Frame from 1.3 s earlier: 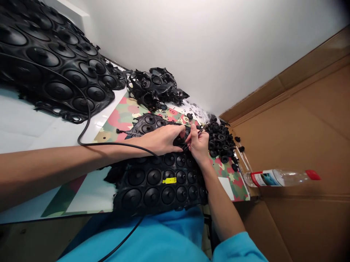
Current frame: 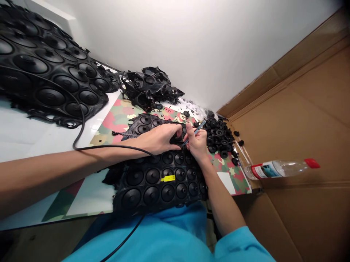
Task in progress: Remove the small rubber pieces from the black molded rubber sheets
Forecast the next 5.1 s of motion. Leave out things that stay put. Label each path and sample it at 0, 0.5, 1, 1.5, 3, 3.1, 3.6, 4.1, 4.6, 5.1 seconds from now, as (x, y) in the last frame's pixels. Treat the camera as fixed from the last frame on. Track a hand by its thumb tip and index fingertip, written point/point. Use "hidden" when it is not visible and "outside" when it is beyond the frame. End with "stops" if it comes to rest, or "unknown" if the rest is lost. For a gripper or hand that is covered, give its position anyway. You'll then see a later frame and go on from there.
left hand: (180, 148)/(179, 139) (180, 146)/(177, 140) (179, 149)/(179, 143) stops
right hand: (187, 122)/(185, 142) (176, 135)/(186, 148) (186, 124)/(183, 143) (190, 119)/(185, 141) (181, 130)/(183, 145) (182, 127)/(183, 144) (190, 119)/(186, 140) (189, 121)/(185, 141) stops

